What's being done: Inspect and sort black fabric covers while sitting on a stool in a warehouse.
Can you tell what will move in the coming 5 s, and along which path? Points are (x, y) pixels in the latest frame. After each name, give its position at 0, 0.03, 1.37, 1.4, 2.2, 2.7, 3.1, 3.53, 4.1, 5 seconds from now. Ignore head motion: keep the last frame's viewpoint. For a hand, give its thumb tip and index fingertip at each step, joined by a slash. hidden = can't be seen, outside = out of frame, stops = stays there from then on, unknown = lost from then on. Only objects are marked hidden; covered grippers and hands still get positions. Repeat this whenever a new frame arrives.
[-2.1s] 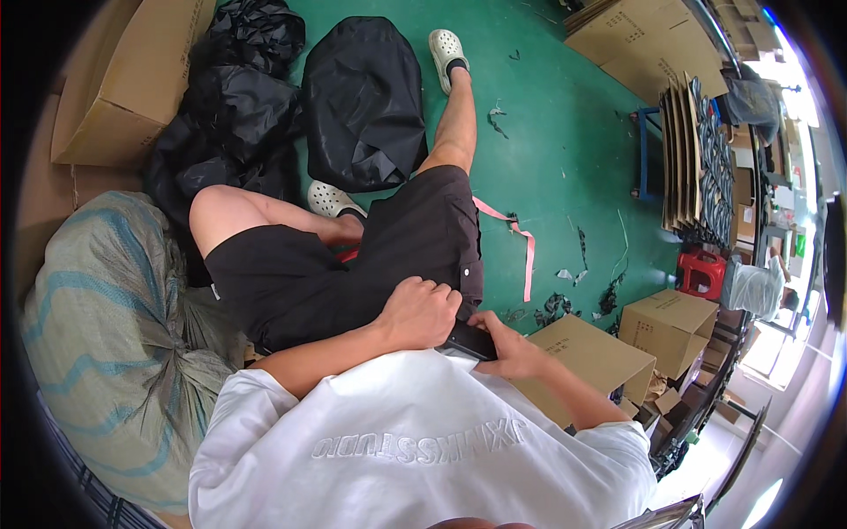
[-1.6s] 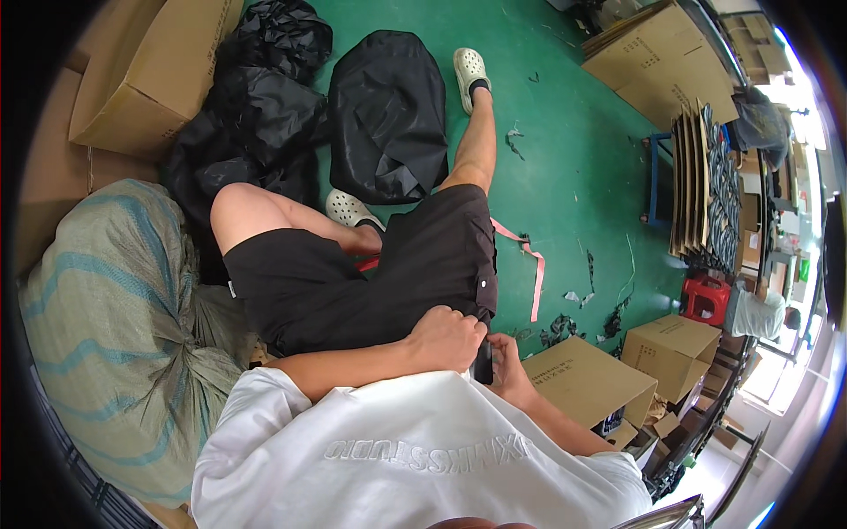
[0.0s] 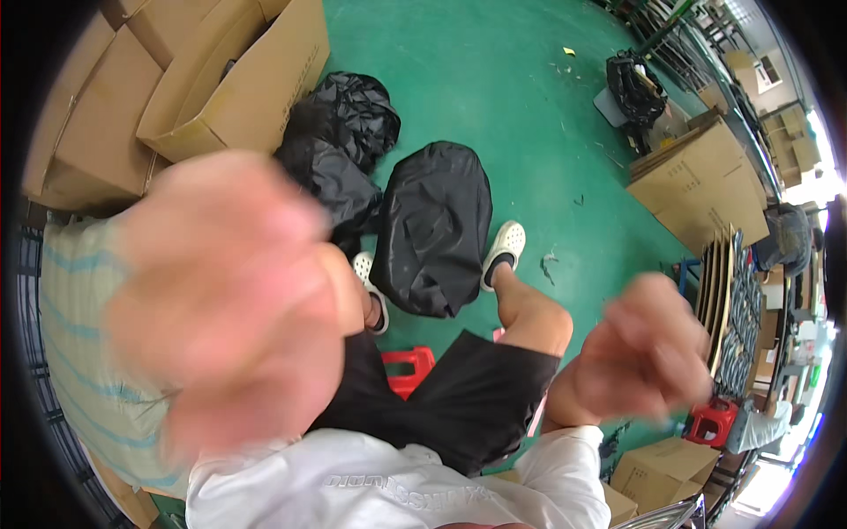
black fabric cover: hidden hidden (242, 224) (244, 222) (257, 237) (247, 230) (218, 213) (317, 125) (424, 166) (427, 188)
left hand: (284, 457)/(299, 383) outside/(136, 484) (274, 222)/(255, 221) (273, 220)/(256, 221) (244, 199)/(243, 199) (210, 182)/(213, 186) (143, 156)/(160, 142) (377, 49)/(395, 57) (372, 79)/(380, 83) (421, 121)/(416, 121)
right hand: (611, 391)/(621, 356) (673, 429)/(690, 385) (426, 237)/(429, 220) (426, 238)/(429, 221) (425, 232)/(427, 212) (430, 237)/(432, 217) (425, 233)/(426, 215) (395, 208)/(431, 144) (483, 154)/(469, 150) (493, 146)/(473, 140)

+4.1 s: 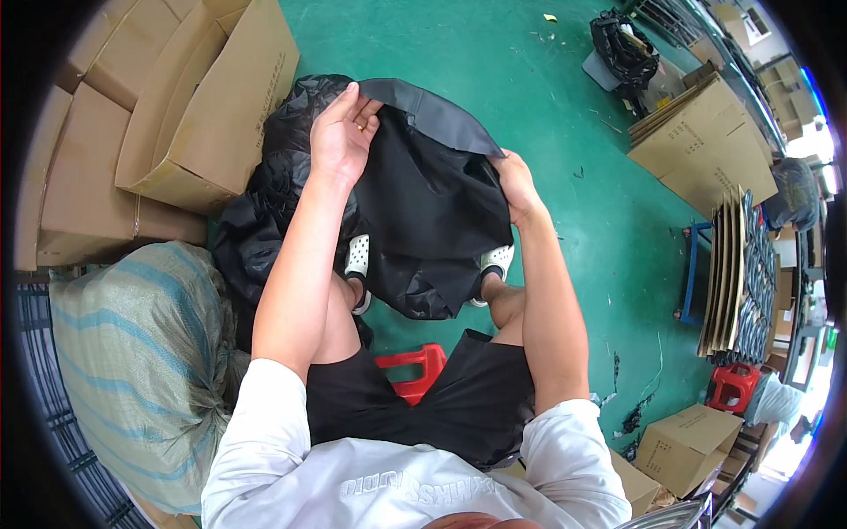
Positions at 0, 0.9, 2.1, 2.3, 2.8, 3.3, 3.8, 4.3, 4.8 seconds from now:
black fabric cover: (426, 165) (429, 190) (447, 184) (446, 185) (439, 186) (445, 180) (441, 187) (430, 190) (436, 234)
left hand: (351, 86)/(361, 88) (410, 126)/(405, 125) (401, 119)/(409, 128) (402, 117)/(410, 126) (379, 102)/(387, 109) (389, 105)/(397, 113) (355, 130)/(372, 134) (359, 93)/(374, 94) (464, 168)/(456, 172)
right hand: (485, 151)/(470, 148) (495, 142)/(473, 137) (526, 138)/(502, 138) (523, 141)/(504, 143) (503, 168)/(500, 173) (520, 151)/(516, 157) (526, 167)/(519, 164) (505, 181)/(492, 163) (440, 208)/(441, 174)

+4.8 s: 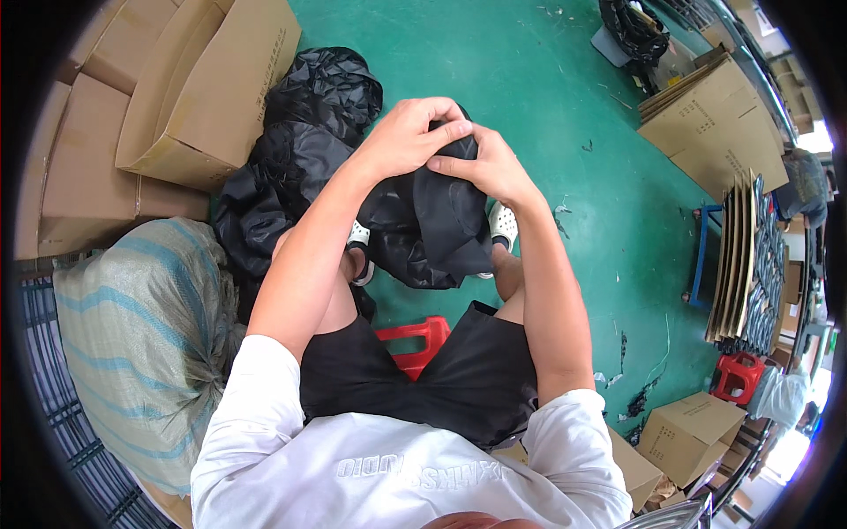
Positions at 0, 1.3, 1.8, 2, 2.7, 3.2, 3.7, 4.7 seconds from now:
black fabric cover: (434, 192) (422, 129) (320, 150) (281, 155) (259, 197) stops
black fabric cover: (413, 262) (413, 262) (427, 202) (425, 199) (409, 163) (390, 128) (386, 98) (404, 99)
left hand: (464, 126)/(456, 131) (345, 67)/(364, 73) (205, 103)/(202, 108) (176, 124)/(171, 127) (263, 175)/(269, 172) (348, 71)/(348, 84) (380, 69)/(398, 72) (435, 109)/(424, 103)
right hand: (440, 168)/(442, 135) (466, 132)/(457, 134) (451, 205)/(476, 177) (454, 208)/(476, 185) (458, 128)/(440, 122) (425, 197)/(438, 181) (406, 152)/(440, 101) (403, 171)/(450, 94)

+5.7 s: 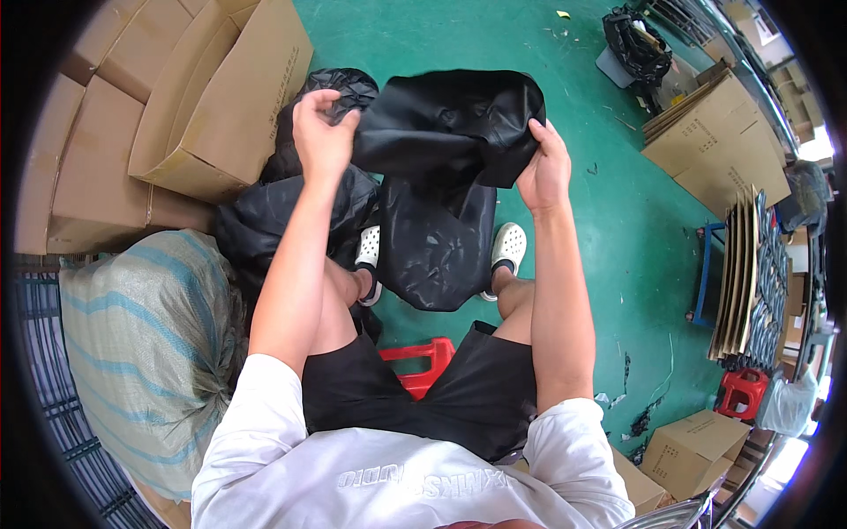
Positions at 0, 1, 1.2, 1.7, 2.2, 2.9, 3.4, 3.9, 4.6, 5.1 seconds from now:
black fabric cover: (450, 130) (407, 171) (409, 170) (409, 217) (424, 232) (438, 199) (440, 200) (446, 161) (454, 186) (440, 201)
left hand: (357, 109)/(343, 96) (358, 129)/(400, 70) (322, 133)/(355, 60) (348, 179)/(371, 184) (351, 208)/(359, 182) (399, 146)/(400, 148) (392, 193)/(394, 196) (382, 153)/(398, 153) (415, 185)/(408, 181) (370, 220)/(375, 223)
right hand: (533, 121)/(516, 106) (458, 144)/(422, 158) (538, 148)/(476, 138) (452, 237)/(444, 224) (491, 207)/(482, 203) (494, 168)/(501, 170) (499, 190)/(494, 194) (513, 154)/(505, 151) (508, 201)/(502, 202) (489, 255)/(482, 260)

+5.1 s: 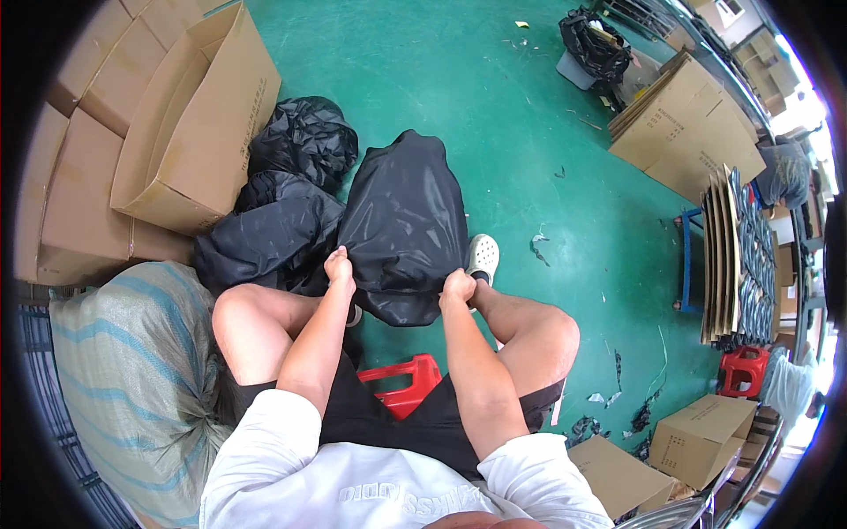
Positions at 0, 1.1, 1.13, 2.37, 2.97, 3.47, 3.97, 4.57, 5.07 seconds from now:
black fabric cover: (404, 222) (396, 242) (397, 242) (399, 242) (396, 239) (404, 237) (400, 257) stops
left hand: (338, 247)/(344, 250) (378, 319)/(382, 323) (375, 319)/(381, 322) (360, 308)/(365, 305) (357, 305)/(366, 308) (342, 281)/(341, 286) (399, 205)/(389, 173) (388, 169)/(380, 152) (303, 212)/(294, 210)
right hand: (457, 269)/(451, 275) (452, 305)/(447, 310) (451, 306)/(446, 311) (445, 306)/(438, 312) (450, 306)/(435, 303) (475, 295)/(472, 298) (403, 202)/(411, 173) (431, 169)/(443, 168) (460, 196)/(470, 189)

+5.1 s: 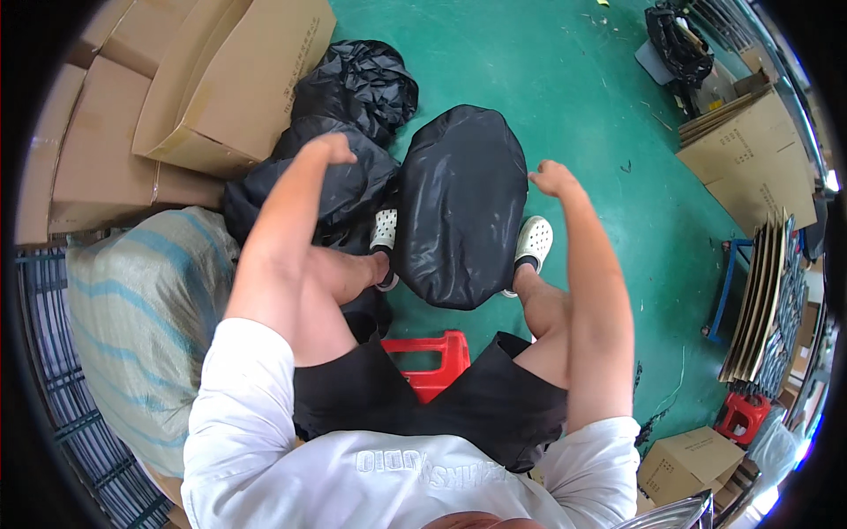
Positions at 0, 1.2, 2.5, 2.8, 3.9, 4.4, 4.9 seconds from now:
black fabric cover: (324, 185) (487, 130) (526, 128) (520, 133) (471, 110) (556, 133) (575, 156)
left hand: (347, 161)/(337, 157) (422, 63)/(456, 73) (478, 70)/(493, 65) (421, 59)/(444, 53) (458, 48)/(467, 54) (495, 75)/(483, 80) (444, 88)/(452, 82)
right hand: (526, 171)/(537, 164) (549, 138)/(513, 123) (581, 118)/(579, 121) (620, 150)/(617, 146) (488, 143)/(491, 138) (603, 116)/(601, 117) (664, 149)/(650, 118)

